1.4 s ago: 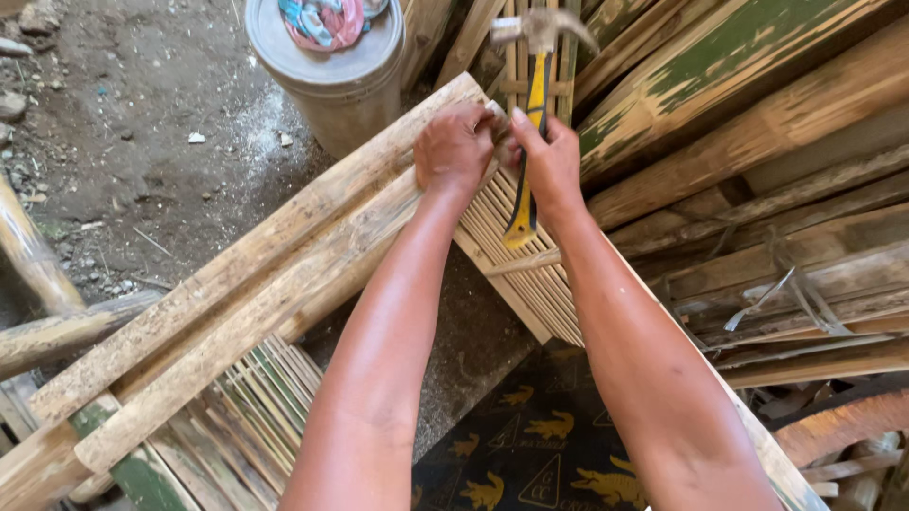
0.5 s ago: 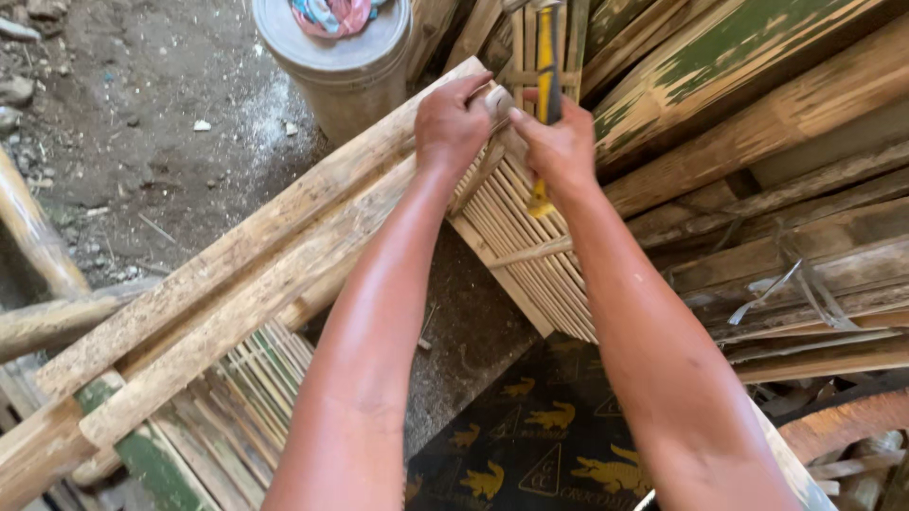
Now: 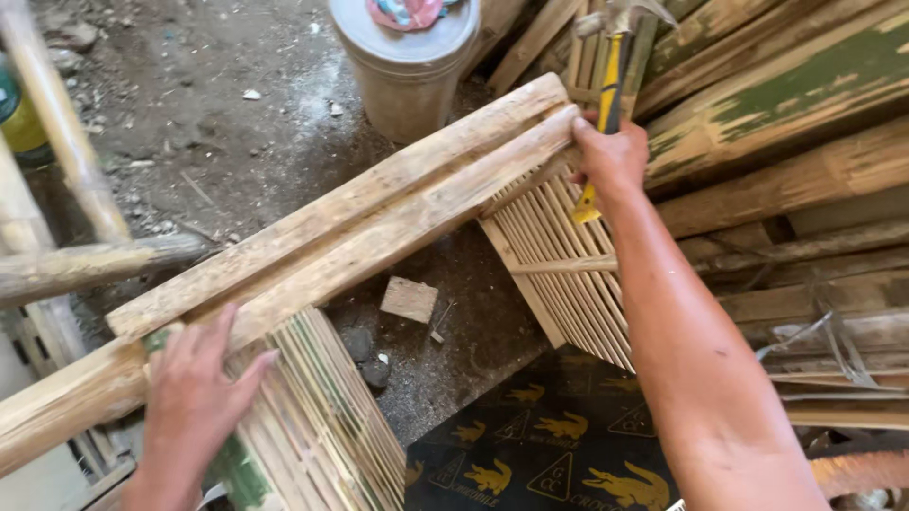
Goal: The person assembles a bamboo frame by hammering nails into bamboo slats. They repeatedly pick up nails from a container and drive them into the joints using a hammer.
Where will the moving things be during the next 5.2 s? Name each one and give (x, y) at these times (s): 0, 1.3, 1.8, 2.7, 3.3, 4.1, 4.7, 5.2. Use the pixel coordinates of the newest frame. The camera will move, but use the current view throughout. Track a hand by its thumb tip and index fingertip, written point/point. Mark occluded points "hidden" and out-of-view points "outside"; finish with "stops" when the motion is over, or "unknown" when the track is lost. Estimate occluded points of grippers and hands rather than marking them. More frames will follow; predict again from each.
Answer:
claw hammer with yellow and black handle: (609, 92) (611, 93) (598, 92) (601, 171) (605, 159) (586, 273) (293, 371) (314, 349)
wide pale bamboo slat: (376, 238) (368, 243) (353, 245) (344, 249) (344, 247) (358, 248) stops
left hand: (278, 362)/(237, 305) (212, 360)/(184, 328) (519, 162)/(514, 129) (527, 155)/(525, 126) (527, 156)/(525, 129) (491, 129)/(492, 101) (209, 327)/(222, 329) (231, 270)/(230, 264)
right hand: (576, 120)/(579, 120) (579, 120)/(587, 119) (563, 112)/(573, 109) (604, 206)/(605, 220) (603, 201)/(613, 207) (569, 317)/(566, 330) (311, 434)/(317, 398) (323, 398)/(325, 387)

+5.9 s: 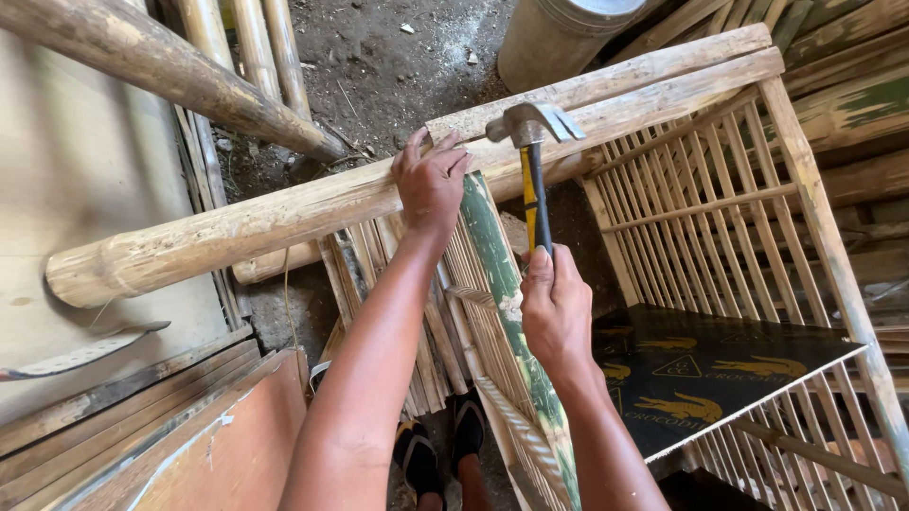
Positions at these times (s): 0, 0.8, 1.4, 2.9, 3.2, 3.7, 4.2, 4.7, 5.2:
claw hammer with yellow and black handle: (535, 206) (509, 205) (510, 204) (504, 189) (509, 183) (460, 368) (447, 340) (420, 358) (409, 375)
bamboo slat with dark speckles: hidden hidden hidden hidden hidden (370, 307) (380, 299) (375, 326) (370, 346)
left hand: (473, 156)/(467, 156) (454, 180)/(439, 149) (454, 178)/(438, 154) (460, 166)/(443, 123) (414, 182)/(412, 165) (380, 342)/(380, 342) (387, 337)/(377, 323) (349, 376)/(343, 374) (344, 369)/(345, 371)
right hand: (536, 247)/(525, 261) (516, 242)/(523, 258) (514, 249)/(516, 264) (514, 230)/(521, 246) (522, 227)/(523, 254) (445, 380)/(458, 396) (427, 358)/(431, 344) (399, 370)/(406, 372) (384, 384)/(393, 384)

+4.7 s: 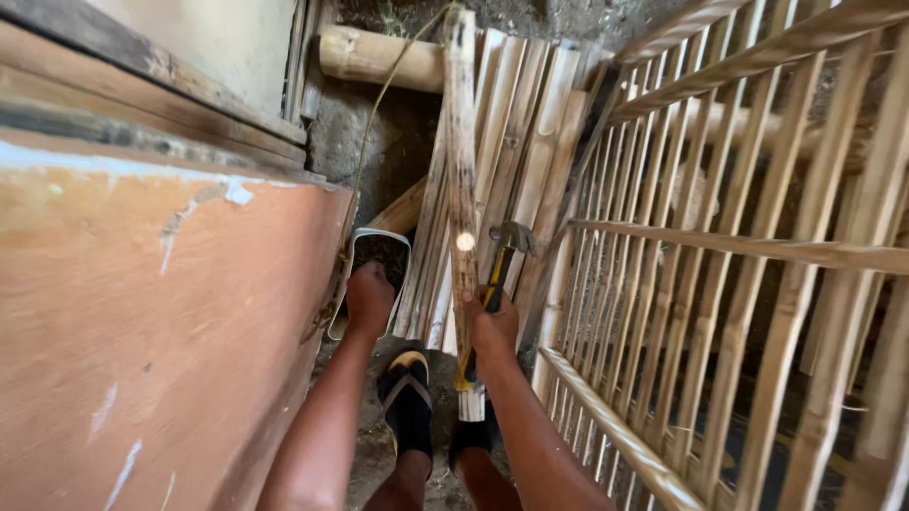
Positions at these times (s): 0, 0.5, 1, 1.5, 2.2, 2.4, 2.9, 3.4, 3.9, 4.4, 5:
claw hammer with yellow and black handle: (496, 284) (480, 298) (524, 399) (676, 447) outside outside outside outside outside outside outside
bamboo slat with dark speckles: (464, 213) (453, 233) (487, 339) (831, 298) outside outside outside outside outside outside outside
left hand: (388, 263)/(382, 258) (390, 251)/(389, 254) (419, 262)/(422, 261) (697, 272)/(685, 290) outside outside outside outside outside outside outside
right hand: (462, 286)/(470, 293) (444, 293)/(454, 299) (486, 406)/(493, 400) (614, 420)/(614, 424) outside outside outside outside outside outside outside

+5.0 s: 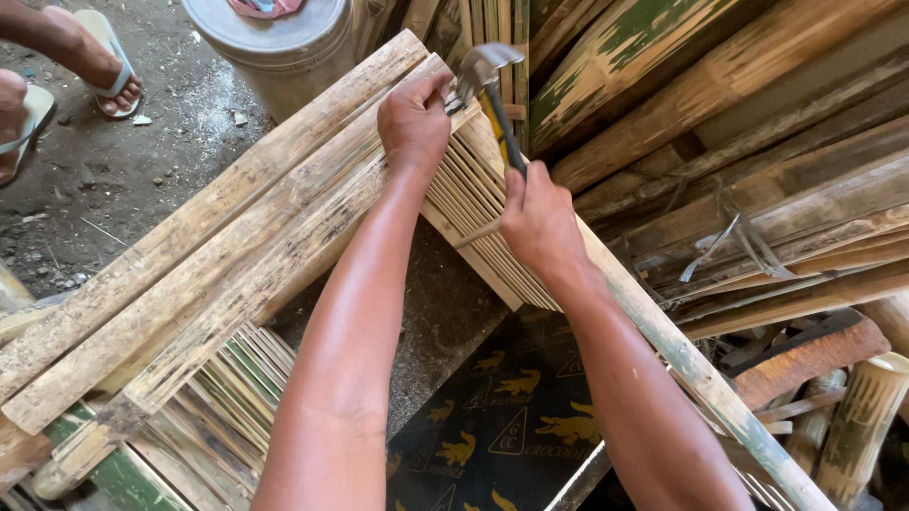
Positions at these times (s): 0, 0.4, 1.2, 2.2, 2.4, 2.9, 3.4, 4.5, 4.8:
claw hammer with yellow and black handle: (506, 138) (510, 121) (542, 238) (356, 335) (297, 372) (264, 395) (262, 402) (243, 416) (243, 412)
small metal nail: hidden hidden hidden (310, 394) (273, 418) (188, 362) hidden hidden hidden
left hand: (440, 85)/(450, 72) (441, 73)/(447, 56) (457, 209)/(460, 184) (301, 418)/(313, 385) (256, 425)/(265, 410) (181, 369)/(178, 362) (196, 369)/(184, 361) (193, 363)/(165, 342) (191, 361)/(158, 341)
right hand: (526, 164)/(522, 181) (514, 162)/(514, 187) (508, 284)/(516, 290) (318, 401)/(324, 398) (274, 430)/(285, 421) (281, 445)/(310, 439) (274, 448)/(304, 444) (232, 474)/(261, 457) (228, 473)/(253, 458)

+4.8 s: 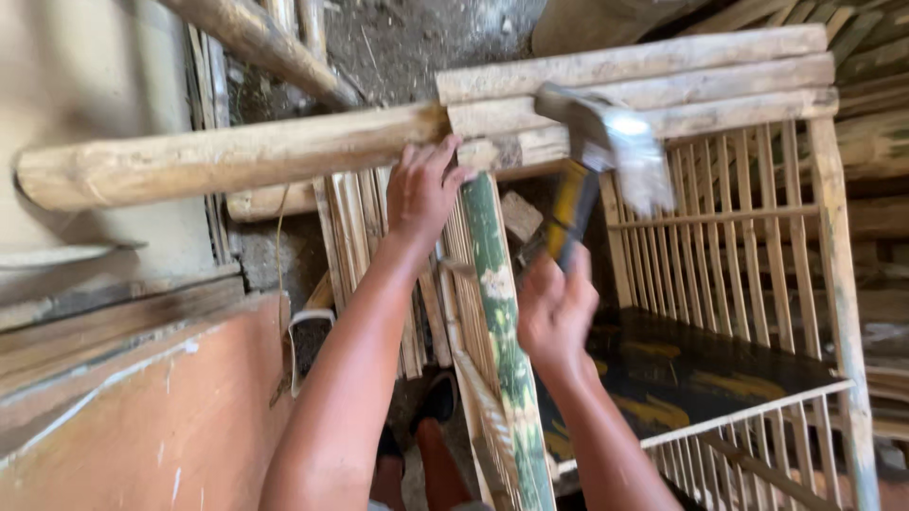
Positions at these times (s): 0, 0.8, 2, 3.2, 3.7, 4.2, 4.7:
claw hammer with yellow and black handle: (570, 213) (519, 286) (490, 353) (449, 353) (447, 410) (674, 362) (828, 162)
smooth tan bamboo slat: hidden hidden (380, 260) (370, 239) (371, 283) (463, 289) (571, 174)
left hand: (470, 169)/(458, 140) (400, 265)/(396, 268) (327, 353)/(330, 349) (380, 306)/(376, 297) (377, 304)/(373, 306) (389, 219)/(384, 215) (498, 193)/(501, 186)
right hand: (535, 247)/(534, 253) (482, 317)/(485, 325) (468, 357)/(473, 361) (429, 354)/(431, 360) (420, 410)/(424, 414) (644, 388)/(640, 380) (793, 141)/(811, 132)

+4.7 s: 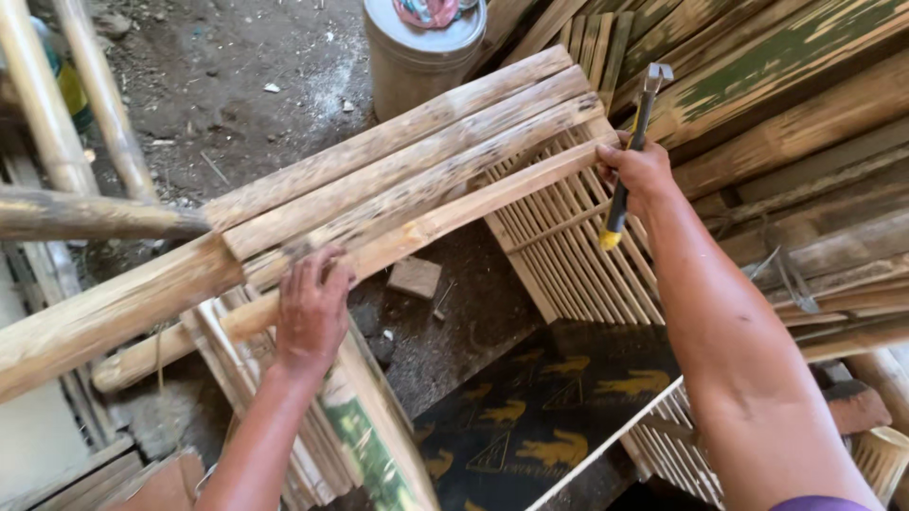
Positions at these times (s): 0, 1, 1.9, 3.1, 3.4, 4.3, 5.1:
claw hammer with yellow and black handle: (633, 149) (604, 144) (663, 166) (631, 207) (631, 196) (631, 155) (332, 454)
smooth tan bamboo slat: (423, 231) (426, 224) (407, 234) (399, 241) (402, 240) (407, 226) (463, 202)
left hand: (345, 280)/(345, 273) (339, 298)/(338, 286) (577, 139)/(578, 136) (557, 155)/(568, 123) (548, 153)/(567, 120) (582, 121)/(579, 101) (210, 443)/(205, 432)
right hand: (597, 141)/(610, 128) (576, 142)/(589, 137) (649, 189)/(655, 164) (630, 237)/(631, 250) (635, 226)/(635, 237) (636, 200)/(637, 213) (354, 502)/outside

